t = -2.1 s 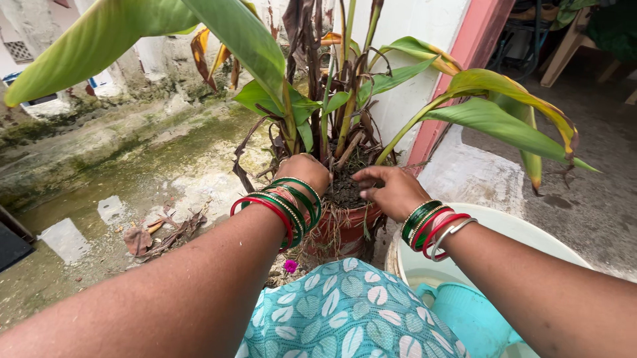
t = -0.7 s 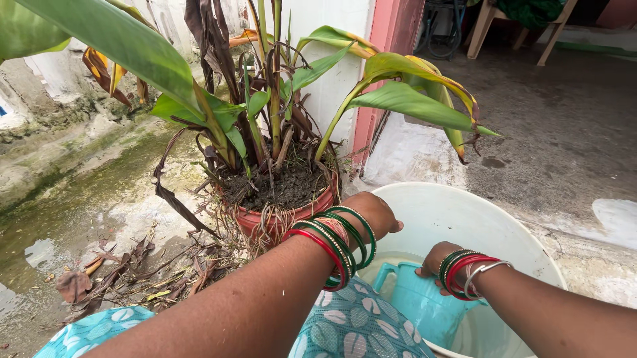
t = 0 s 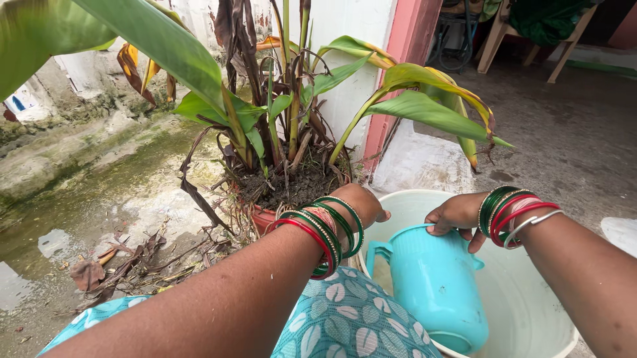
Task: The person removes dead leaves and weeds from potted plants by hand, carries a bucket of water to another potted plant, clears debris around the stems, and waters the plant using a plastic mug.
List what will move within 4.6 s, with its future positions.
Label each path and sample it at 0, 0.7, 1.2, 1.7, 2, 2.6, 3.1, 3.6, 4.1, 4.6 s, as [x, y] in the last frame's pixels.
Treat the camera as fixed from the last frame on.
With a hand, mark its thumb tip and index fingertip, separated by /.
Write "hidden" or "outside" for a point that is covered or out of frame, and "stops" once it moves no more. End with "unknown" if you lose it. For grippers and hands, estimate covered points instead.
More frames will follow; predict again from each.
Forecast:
turquoise plastic mug: [436, 286] [408, 204] [336, 169] [314, 168] [304, 143] [327, 76] [335, 71] [337, 75] [339, 78] [342, 88]
left hand: [388, 217]/[363, 216] [366, 188]/[346, 150] [295, 131]/[301, 117] [294, 142]/[283, 129] [286, 102]/[272, 100] [287, 69]/[268, 43] [288, 72]/[269, 40] [265, 86]/[270, 51] [272, 91]/[276, 58] [278, 93]/[278, 67]
right hand: [428, 231]/[430, 239] [422, 161]/[428, 163] [388, 122]/[380, 116] [374, 113]/[360, 97] [370, 125]/[348, 142] [419, 58]/[362, 78] [421, 45]/[363, 83] [426, 42]/[365, 81] [427, 43]/[366, 84] [427, 49]/[369, 95]

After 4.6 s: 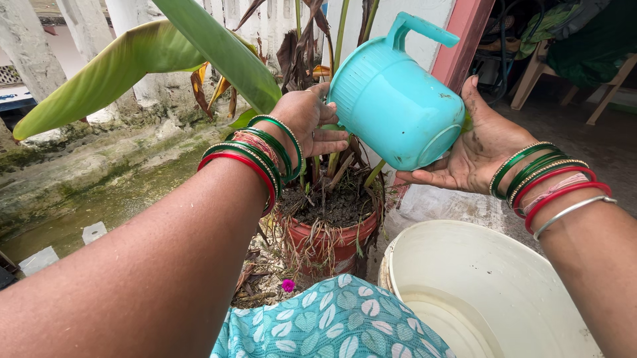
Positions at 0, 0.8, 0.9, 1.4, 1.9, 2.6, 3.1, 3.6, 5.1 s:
turquoise plastic mug: [396, 105] [400, 104] [400, 109] [443, 180] [468, 237] outside stops
white bucket with yellow label: [483, 296] [483, 296] [483, 296] [483, 296] [483, 296] [544, 310] [536, 296] [544, 297] [416, 284]
left hand: [329, 107]/[329, 84] [337, 107]/[333, 83] [344, 109]/[339, 86] [421, 169]/[404, 159] [462, 225]/[447, 209] [425, 293]/[419, 272] [383, 290]/[401, 270] [427, 311]/[407, 294] [293, 301]/[259, 309]
right hand: [474, 75]/[412, 114] [473, 86]/[410, 118] [470, 99]/[417, 117] [496, 164]/[464, 173] [499, 211]/[489, 215] [536, 280]/[561, 260] [578, 306]/[619, 268] [628, 344]/[629, 309] [450, 252]/[452, 244]

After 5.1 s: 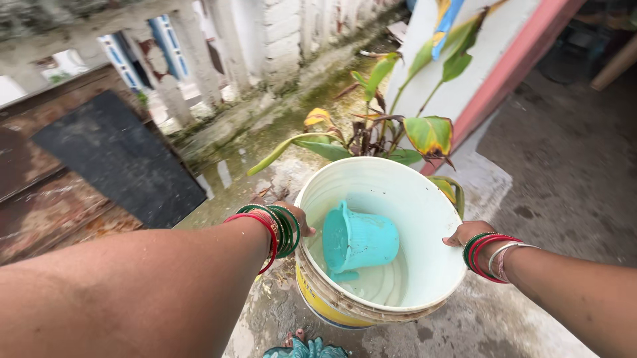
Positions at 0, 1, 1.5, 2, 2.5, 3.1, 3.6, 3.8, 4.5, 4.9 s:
white bucket with yellow label: [378, 244] [232, 277] outside outside outside outside outside outside outside outside
left hand: [314, 236]/[294, 236] outside outside outside outside outside unknown
right hand: [444, 237]/[452, 232] [280, 207]/[288, 198] [138, 274]/[149, 258] outside outside outside outside outside outside outside

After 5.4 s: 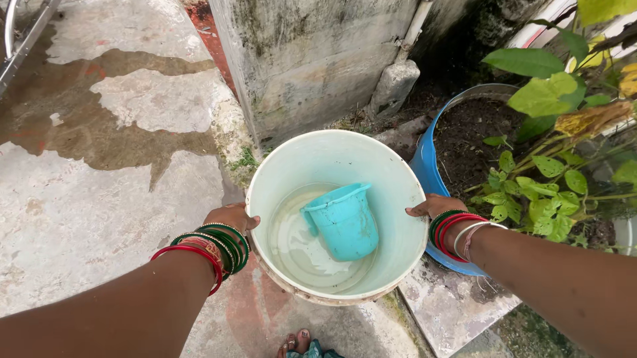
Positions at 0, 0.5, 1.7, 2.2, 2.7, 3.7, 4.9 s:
white bucket with yellow label: [336, 217] [326, 207] [322, 213] stops
left hand: [257, 221]/[248, 216] [254, 210]/[246, 200] [319, 178]/[304, 172] [420, 169]/[395, 166] [529, 152]/[490, 148] [545, 169]/[511, 147] [542, 233]/[535, 222]
right hand: [407, 209]/[412, 204] [392, 199]/[408, 190] [443, 196]/[439, 190] [582, 229]/[572, 221] outside outside [563, 248]/[555, 235]

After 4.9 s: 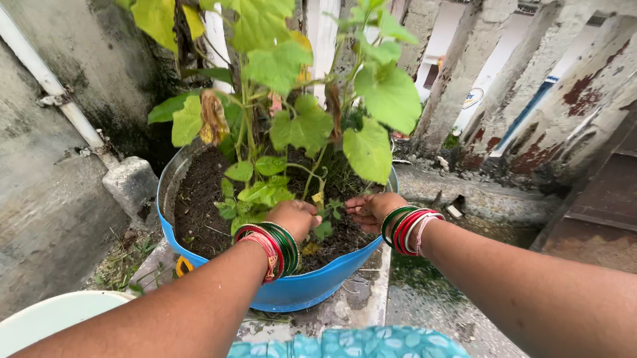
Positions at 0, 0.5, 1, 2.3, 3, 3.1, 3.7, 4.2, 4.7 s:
left hand: [319, 220]/[315, 213] [336, 232]/[329, 227] [311, 233]/[307, 228] [327, 226]/[318, 227] [324, 221]/[317, 221] [324, 222]/[316, 222] [323, 223]/[317, 223] [325, 222]/[320, 221] [316, 220]/[306, 220]
right hand: [361, 211]/[349, 206] [357, 207]/[356, 198] [367, 197]/[361, 187] [375, 216]/[352, 201] [358, 233]/[353, 229] [349, 228]/[341, 225] [354, 237]/[341, 206] [346, 230]/[341, 208] [351, 219]/[344, 205]

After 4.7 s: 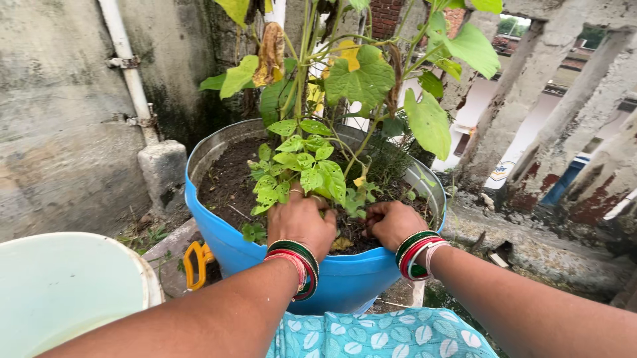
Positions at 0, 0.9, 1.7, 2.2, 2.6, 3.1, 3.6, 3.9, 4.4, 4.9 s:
left hand: [333, 213]/[322, 214] [247, 208]/[231, 178] [239, 209]/[220, 178] [241, 210]/[217, 177] [235, 205]/[215, 175] [230, 211]/[219, 183] [278, 207]/[261, 175] [297, 216]/[277, 179] [288, 214]/[273, 181] [291, 219]/[274, 184]
right hand: [372, 228]/[365, 213] [321, 203]/[323, 206] [256, 186]/[256, 175] [259, 192]/[260, 185] [254, 211]/[252, 211] [298, 184]/[285, 178] [369, 195]/[364, 192] [353, 193]/[348, 188] [343, 202]/[331, 192] [360, 176]/[361, 175]

